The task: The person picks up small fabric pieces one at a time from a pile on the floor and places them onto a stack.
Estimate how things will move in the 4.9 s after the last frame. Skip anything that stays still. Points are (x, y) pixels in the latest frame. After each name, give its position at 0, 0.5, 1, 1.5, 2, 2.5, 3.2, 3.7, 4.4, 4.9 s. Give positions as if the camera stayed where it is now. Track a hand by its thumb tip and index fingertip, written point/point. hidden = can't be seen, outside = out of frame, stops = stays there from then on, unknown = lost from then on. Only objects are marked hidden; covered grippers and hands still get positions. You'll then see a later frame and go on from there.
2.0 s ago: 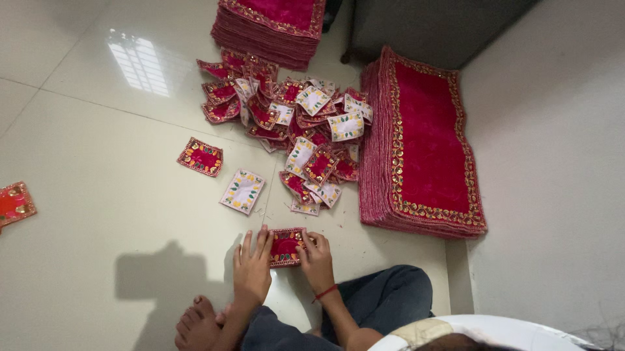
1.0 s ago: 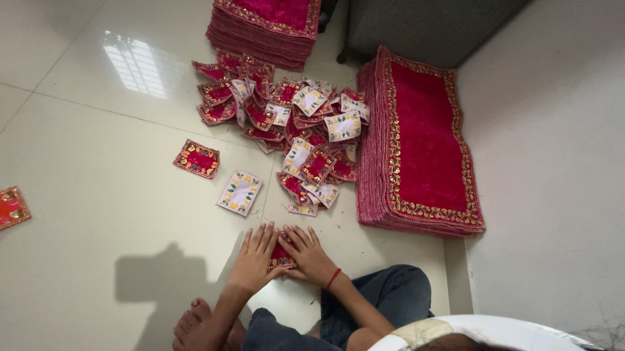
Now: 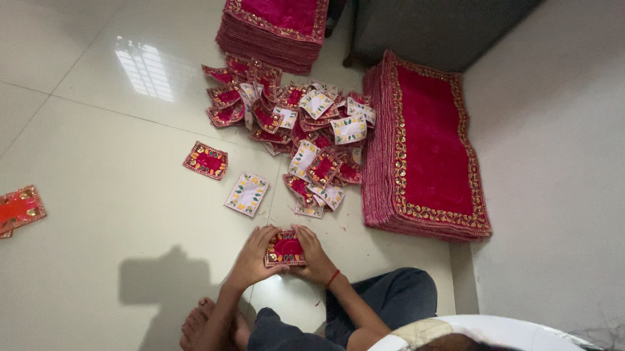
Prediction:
small red embroidered fabric piece with white back: (247, 194) (245, 192) (247, 195) (291, 240) (289, 246) stops
small red embroidered fabric piece: (206, 160) (206, 160) (206, 160) (206, 160) (206, 160) (206, 160) (206, 160) (206, 160) (221, 187) (229, 192)
left hand: (290, 271)/(279, 228) (260, 219)/(249, 197) (242, 200)/(241, 199) (265, 229)/(278, 237) (267, 242)/(268, 247) (268, 246)/(263, 245) (266, 243)/(257, 239) (250, 200)/(236, 187) (233, 208)/(230, 199) (227, 208)/(203, 199)
right hand: (284, 273)/(296, 225) (299, 274)/(307, 223) (305, 251)/(310, 222) (312, 242)/(316, 224) (309, 243)/(316, 226) (305, 246)/(314, 228) (310, 245)/(308, 234) stops

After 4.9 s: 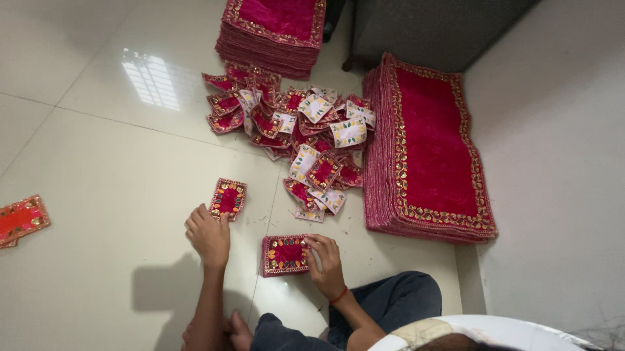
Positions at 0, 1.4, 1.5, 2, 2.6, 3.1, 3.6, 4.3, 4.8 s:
small red embroidered fabric piece: (228, 199) (291, 250) (290, 252) (286, 255) (285, 254) (285, 255) (294, 255) stops
left hand: (227, 214)/(203, 206) (269, 250)/(266, 246) (270, 252)/(268, 244) (265, 259)/(265, 248) (264, 261)/(264, 248) (279, 267)/(269, 257) (294, 258)/(289, 237) (295, 259)/(292, 234) (304, 259)/(295, 233)
right hand: (308, 252)/(307, 240) (308, 252)/(310, 239) (306, 254)/(308, 241) (300, 261)/(303, 238) (297, 265)/(301, 240) (297, 266)/(301, 237) (299, 267)/(300, 240) (301, 265)/(303, 238) (317, 242)/(319, 225)

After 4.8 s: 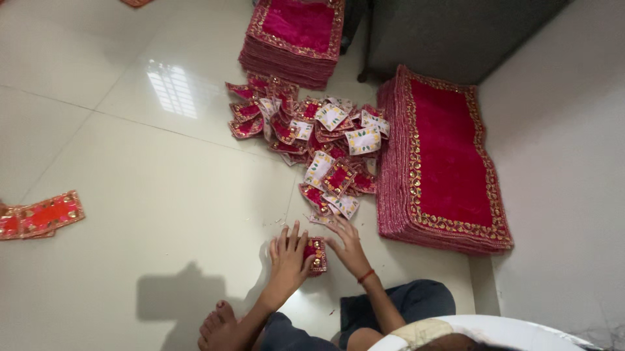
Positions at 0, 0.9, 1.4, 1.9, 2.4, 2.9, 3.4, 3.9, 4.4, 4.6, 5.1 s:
small red embroidered fabric piece: (313, 196) (300, 228) (294, 252) (295, 249) (291, 251) (294, 247) (294, 247) hidden hidden hidden hidden
small red embroidered fabric piece with white back: (347, 206) (347, 206) (347, 206) (347, 206) (347, 206) (347, 206) (330, 194) (301, 233) (292, 244) (291, 245) (288, 247)
left hand: (313, 256)/(305, 231) (271, 240)/(274, 232) (280, 260)/(279, 253) (280, 261)/(278, 246) (276, 262)/(273, 247) (276, 259)/(274, 249) (275, 259)/(273, 249) stops
right hand: (326, 241)/(329, 225) (329, 234)/(318, 237) (312, 258)/(312, 264) (306, 258)/(306, 237) (303, 260)/(303, 237) (330, 225)/(333, 223) (338, 211)/(341, 203) (312, 230)/(314, 224) (300, 242)/(304, 231) (298, 244)/(302, 233) (295, 247)/(304, 234)

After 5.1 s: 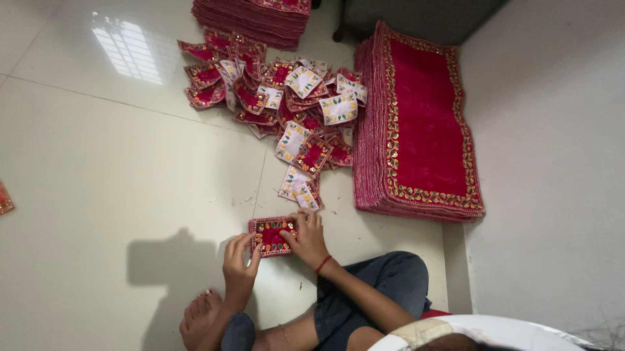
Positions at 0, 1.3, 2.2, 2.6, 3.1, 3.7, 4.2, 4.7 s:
small red embroidered fabric piece with white back: (308, 197) (259, 242) (277, 238) stops
left hand: (259, 247)/(253, 234) (259, 267)/(252, 258) (258, 253)/(248, 249) (254, 249)/(255, 236) (257, 252)/(258, 236) (256, 251)/(254, 234) (260, 256)/(256, 228) (254, 252)/(253, 226)
right hand: (282, 232)/(290, 217) (272, 271)/(266, 263) (293, 236)/(290, 219) (290, 237)/(288, 217) (291, 234)/(289, 218) (292, 234)/(292, 218) (291, 238)/(295, 215) (294, 237)/(300, 210)

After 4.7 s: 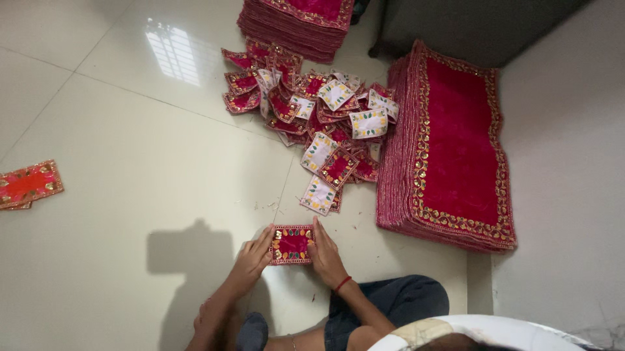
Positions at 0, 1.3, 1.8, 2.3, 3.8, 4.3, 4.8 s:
small red embroidered fabric piece with white back: (318, 195) (318, 195) (312, 189) (307, 192) (347, 209) (347, 214) (348, 216)
left hand: (270, 253)/(271, 228) (260, 243)/(259, 219) (257, 241)/(257, 219) (258, 240)/(255, 217) (258, 240)/(254, 223) stops
right hand: (309, 243)/(317, 218) (326, 224)/(326, 212) (320, 195)/(331, 197) (315, 197)/(326, 192) (359, 214)/(363, 210) (359, 222)/(363, 218) (360, 222)/(361, 219)

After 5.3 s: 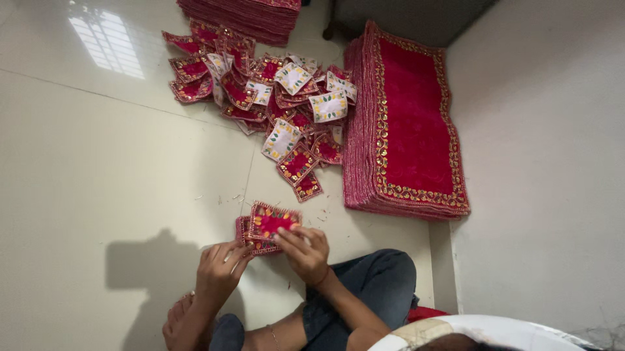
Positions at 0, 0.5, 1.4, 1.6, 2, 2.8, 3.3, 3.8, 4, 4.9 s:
small red embroidered fabric piece with white back: (274, 223) (265, 231) (265, 235) (264, 235) (265, 235) (257, 241) (257, 241) hidden hidden hidden
small red embroidered fabric piece: (297, 164) (297, 164) (297, 164) (297, 164) (297, 164) (299, 166) (282, 221) (269, 233) stops
right hand: (286, 240)/(280, 233) (278, 248)/(271, 241) (269, 255)/(269, 246) (269, 255)/(270, 248) (278, 247)/(281, 239) (308, 159)/(313, 151) (303, 216)/(306, 210) (287, 230)/(302, 208) (283, 233)/(297, 208) (315, 203)/(318, 203)

